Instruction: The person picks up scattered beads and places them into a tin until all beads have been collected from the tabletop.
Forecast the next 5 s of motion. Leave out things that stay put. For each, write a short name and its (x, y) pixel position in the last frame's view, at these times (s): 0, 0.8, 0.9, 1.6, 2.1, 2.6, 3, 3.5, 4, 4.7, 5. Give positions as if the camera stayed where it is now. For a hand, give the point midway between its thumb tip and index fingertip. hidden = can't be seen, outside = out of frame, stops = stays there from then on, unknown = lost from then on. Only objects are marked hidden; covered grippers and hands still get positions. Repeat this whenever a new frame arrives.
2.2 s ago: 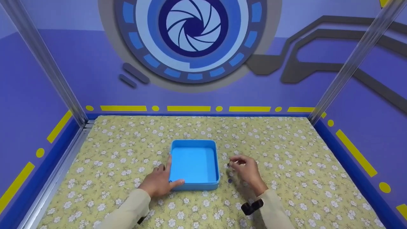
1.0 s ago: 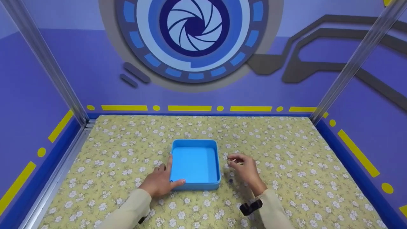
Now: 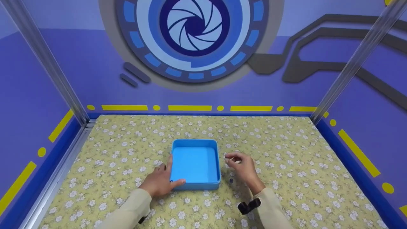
dark teal glass bead: (226, 157) (224, 157) (224, 157) (222, 156) (220, 156) (218, 156) (216, 156) (214, 156) (212, 156) (208, 156) (206, 156)
right hand: (228, 160) (226, 159) (226, 159) (224, 159) (221, 158) (219, 158) (218, 157) (215, 157) (213, 157) (209, 157) (207, 158)

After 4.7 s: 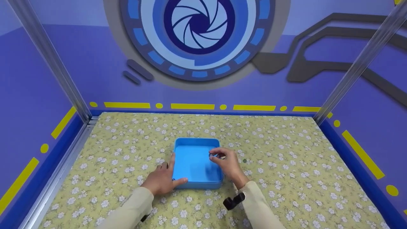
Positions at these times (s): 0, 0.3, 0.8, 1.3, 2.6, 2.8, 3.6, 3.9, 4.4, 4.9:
dark teal glass bead: (211, 155) (208, 155) (206, 155) (205, 155) hidden hidden (175, 177) stops
right hand: (212, 157) (210, 157) (208, 157) (206, 157) (215, 155) (217, 155) (226, 154) (230, 154) (235, 157) (236, 161)

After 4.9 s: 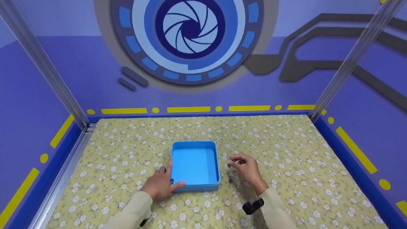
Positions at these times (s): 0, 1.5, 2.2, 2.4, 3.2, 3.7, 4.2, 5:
right hand: (232, 163) (234, 172) (233, 176) (232, 178) (232, 183) (232, 182) (233, 181) (234, 178)

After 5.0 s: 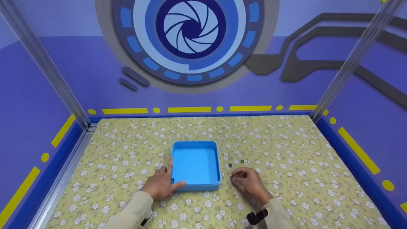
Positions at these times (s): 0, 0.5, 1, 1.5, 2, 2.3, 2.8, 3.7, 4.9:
blue glass bead: (232, 176) (233, 174) (233, 172) (232, 171) (231, 169) (231, 168) (229, 167) (225, 165) (217, 163)
right hand: (235, 178) (235, 176) (235, 174) (234, 173) (232, 171) (232, 170) (232, 169) (228, 167) (218, 165)

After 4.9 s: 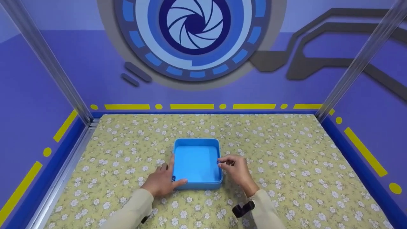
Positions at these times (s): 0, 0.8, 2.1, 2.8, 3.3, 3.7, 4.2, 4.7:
blue glass bead: (219, 162) (211, 161) (175, 153) stops
right hand: (220, 164) (217, 164) (225, 161) (235, 160) (239, 161) (239, 162) (238, 163) (236, 164)

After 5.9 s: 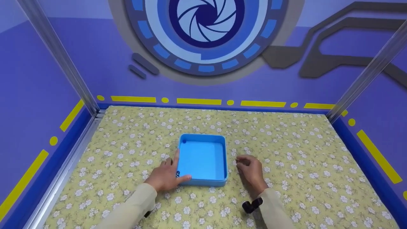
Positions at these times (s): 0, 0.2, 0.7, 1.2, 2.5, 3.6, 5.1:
brown glass bead: (237, 161) (237, 161) (237, 161) (238, 161) (240, 160) (235, 156) (225, 153)
right hand: (239, 162) (239, 163) (239, 163) (239, 163) (241, 163) (238, 157) (227, 156)

